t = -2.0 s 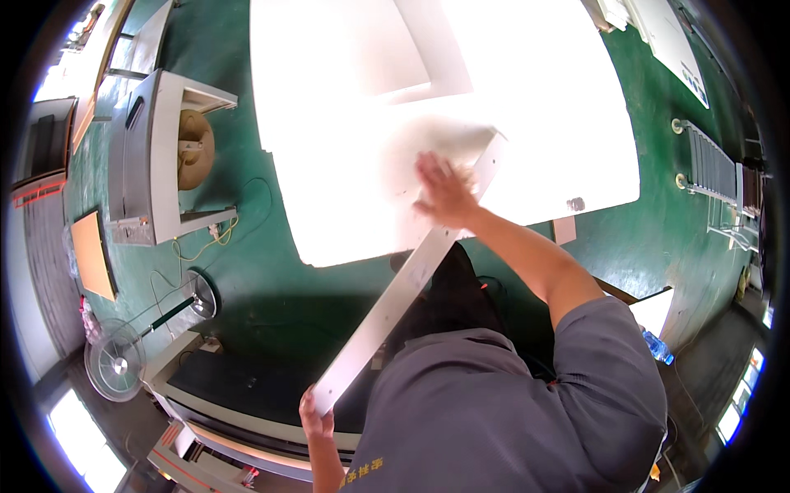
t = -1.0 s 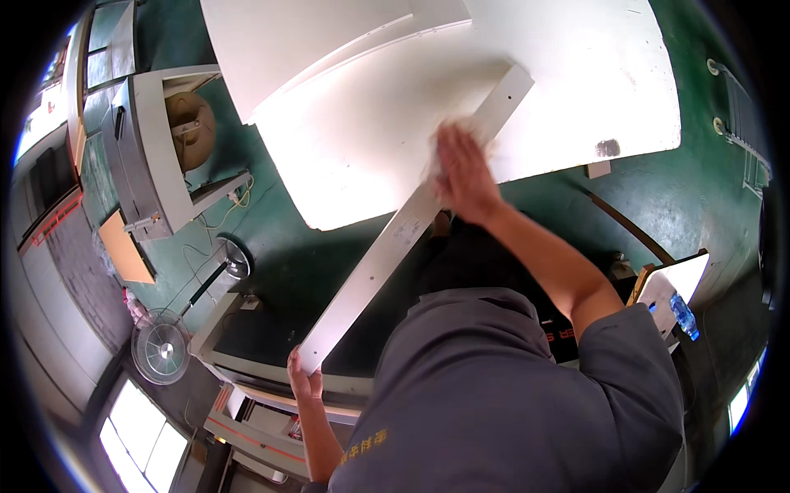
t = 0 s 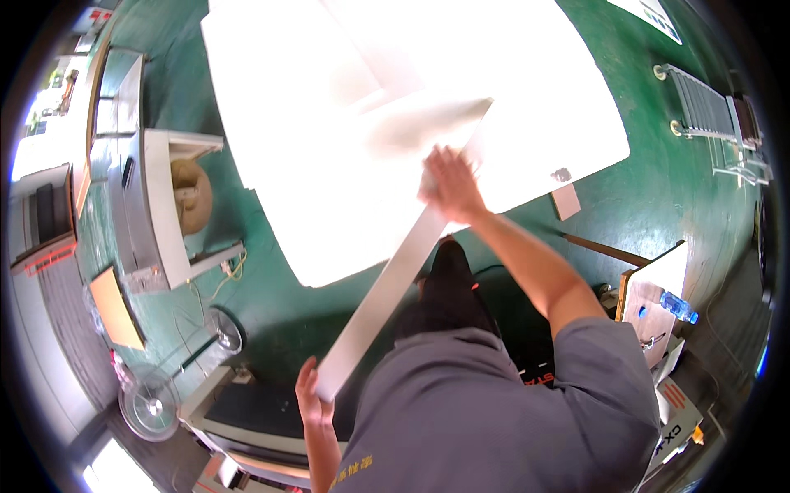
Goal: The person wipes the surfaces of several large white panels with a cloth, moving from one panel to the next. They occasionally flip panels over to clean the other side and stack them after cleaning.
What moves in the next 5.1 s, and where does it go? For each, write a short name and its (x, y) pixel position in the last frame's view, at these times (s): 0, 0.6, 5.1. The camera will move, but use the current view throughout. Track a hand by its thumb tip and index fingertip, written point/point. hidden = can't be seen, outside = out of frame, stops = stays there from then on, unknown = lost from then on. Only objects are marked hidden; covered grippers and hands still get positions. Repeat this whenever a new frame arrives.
white wiping cloth: (447, 174) (461, 150) (709, 308)
narrow white panel with drilled holes: (405, 265) (408, 258) (431, 198)
left hand: (313, 371)/(312, 356) (278, 371)/(280, 368) (331, 318)/(347, 314)
right hand: (421, 192)/(430, 155) (439, 148)/(457, 120) (709, 306)/(709, 307)

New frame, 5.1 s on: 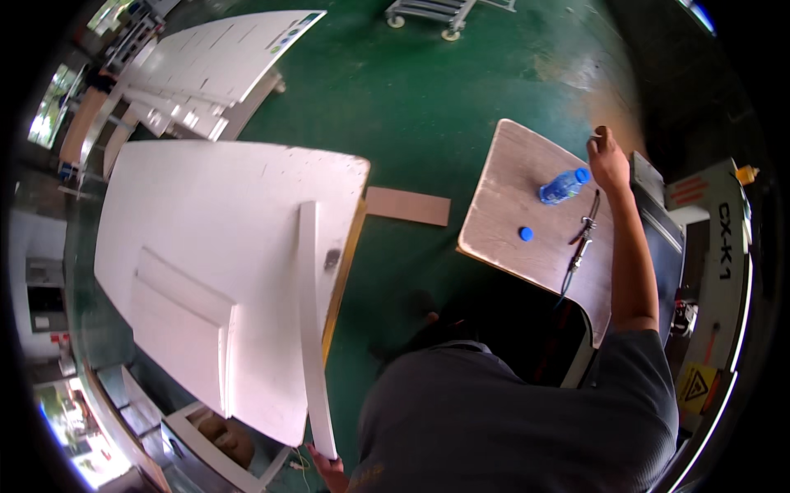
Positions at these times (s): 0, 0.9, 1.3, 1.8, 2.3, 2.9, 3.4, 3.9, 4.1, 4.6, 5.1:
white wiping cloth: (597, 137) (332, 278) (338, 215) (339, 218) (328, 216) (296, 347) (265, 401) (253, 395) (247, 409) (264, 379) (285, 348)
narrow white panel with drilled holes: (310, 335) (362, 337) (372, 331) (365, 338) (352, 305) (305, 333) (286, 344) (280, 342) (279, 342) (279, 339) (299, 331)
left hand: (304, 445)/(316, 437) (349, 449)/(351, 443) (339, 460)/(353, 455) (324, 468)/(335, 467) (304, 423)/(314, 419) (271, 448)/(286, 425) (273, 417)/(276, 403) (263, 415)/(263, 404) (253, 418)/(257, 398) (254, 421)/(261, 401) (279, 412)/(284, 401)
right hand: (591, 138)/(598, 135) (316, 306)/(317, 275) (323, 247)/(329, 216) (320, 243)/(329, 214) (314, 242)/(317, 215) (305, 384)/(286, 359) (286, 424)/(262, 412) (269, 412)/(246, 396) (272, 433)/(244, 424) (293, 406)/(263, 393) (301, 372)/(278, 353)

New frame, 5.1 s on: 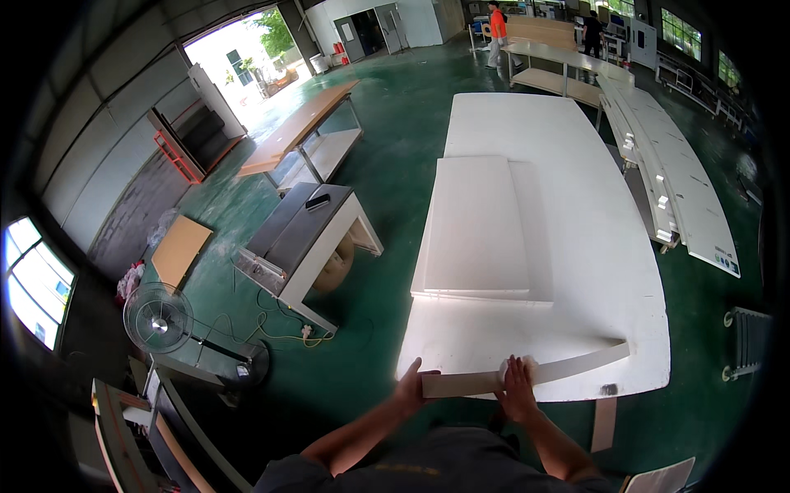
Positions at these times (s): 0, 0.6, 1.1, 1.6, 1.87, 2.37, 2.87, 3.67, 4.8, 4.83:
white wiping cloth: (520, 370) (582, 357) (589, 389) (590, 428) (590, 432) (585, 336) (533, 284) (513, 390) (473, 334) (489, 336)
narrow white panel with drilled holes: (531, 375) (485, 397) (509, 358) (505, 237) (521, 226) (520, 218) stops
left hand: (426, 369)/(440, 371) (339, 410)/(336, 405) (377, 394)/(375, 388) (488, 307)/(486, 287) (530, 291)/(517, 276) (512, 300)/(496, 291) (416, 278)/(399, 275) (419, 361)/(411, 350) (341, 291)/(348, 285) (350, 283)/(356, 279)
right hand: (496, 390)/(509, 363) (567, 359)/(579, 347) (607, 375)/(603, 371) (607, 410)/(600, 411) (604, 412)/(598, 415) (581, 321)/(581, 318) (526, 288)/(532, 275) (522, 363)/(519, 369) (486, 321)/(492, 324) (500, 320)/(507, 322)

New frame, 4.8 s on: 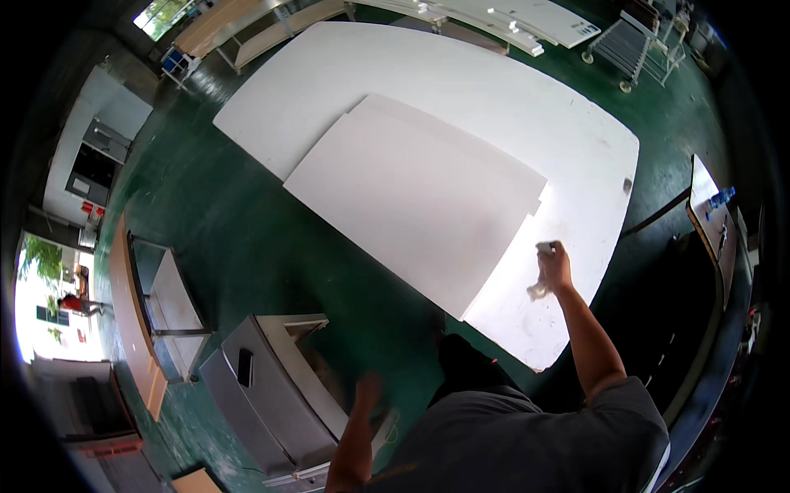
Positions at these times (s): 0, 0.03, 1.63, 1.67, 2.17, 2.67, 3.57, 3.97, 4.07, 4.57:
white wiping cloth: (542, 274) (553, 260) (391, 112) (390, 112) (377, 95) (574, 235) (507, 332) (494, 311) (496, 309) (502, 306)
narrow white panel with drilled holes: (459, 138) (459, 138) (459, 138) (459, 138) (459, 138) (459, 138) (437, 141) (447, 150) stops
left hand: (379, 381)/(375, 370) (377, 367)/(375, 359) (367, 175)/(364, 157) (366, 175)/(364, 157) (361, 168)/(359, 148) (353, 161)/(353, 143) (336, 189)/(317, 178) (340, 230)/(354, 239) (343, 230)/(355, 239) (341, 224)/(359, 233)
right hand: (539, 254)/(542, 249) (545, 239)/(550, 234) (396, 104)/(398, 107) (396, 105)/(397, 108) (381, 104)/(381, 103) (584, 221)/(584, 225) (529, 307)/(520, 312) (506, 286)/(510, 293) (509, 285)/(516, 296) (519, 277)/(516, 283)

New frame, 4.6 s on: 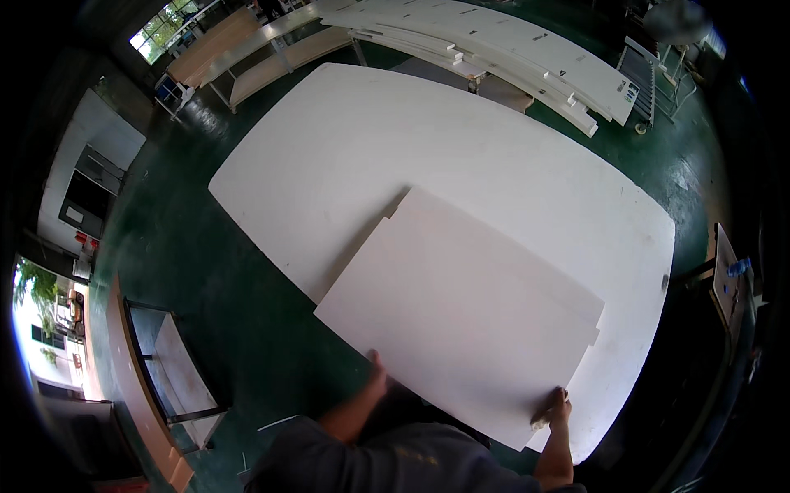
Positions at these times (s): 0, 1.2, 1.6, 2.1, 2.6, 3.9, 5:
white wiping cloth: (546, 413) (396, 279) (340, 246) (384, 288) (245, 239) (181, 127) (266, 43)
narrow white panel with drilled holes: (502, 263) (335, 167) (303, 142) (297, 151) stops
stack of wide white panels: (459, 314) (319, 221) (281, 188) (269, 185) stops
left hand: (374, 348)/(392, 351) (322, 296)/(316, 298) (274, 257)/(279, 268) (276, 374)/(279, 381) (216, 283)/(221, 280) (179, 126)/(180, 120) (270, 25)/(280, 31)
right hand: (562, 387)/(556, 388) (396, 244)/(400, 259) (332, 221)/(338, 231) (395, 269)/(391, 273) (248, 229)/(248, 229) (185, 124)/(189, 125) (262, 49)/(264, 50)

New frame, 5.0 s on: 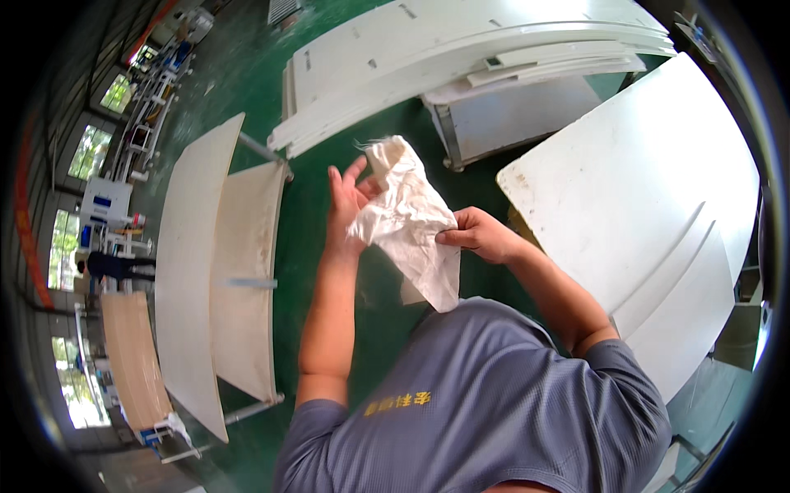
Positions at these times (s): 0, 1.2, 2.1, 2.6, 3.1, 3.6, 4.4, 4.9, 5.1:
white wiping cloth: (407, 219) (504, 92) (540, 53) (573, 56) (518, 56) (598, 49) (601, 50) (601, 48) (610, 42)
long narrow white panel: (475, 64) (518, 50) (559, 57) (583, 64) stops
left hand: (330, 167)/(374, 159) (425, 97)/(427, 75) (427, 100)/(421, 90) (423, 101)/(420, 84) (423, 99)/(421, 83) (468, 90)/(459, 75) (445, 114)/(441, 107) (550, 60)/(530, 50) (545, 58)/(530, 55)
right hand: (436, 237)/(428, 239) (507, 91)/(506, 85) (543, 53)/(535, 45) (575, 48)/(569, 45) (492, 62)/(500, 48) (581, 45)/(589, 39) (584, 47)/(589, 41) (583, 42)/(579, 43) (594, 35)/(592, 36)

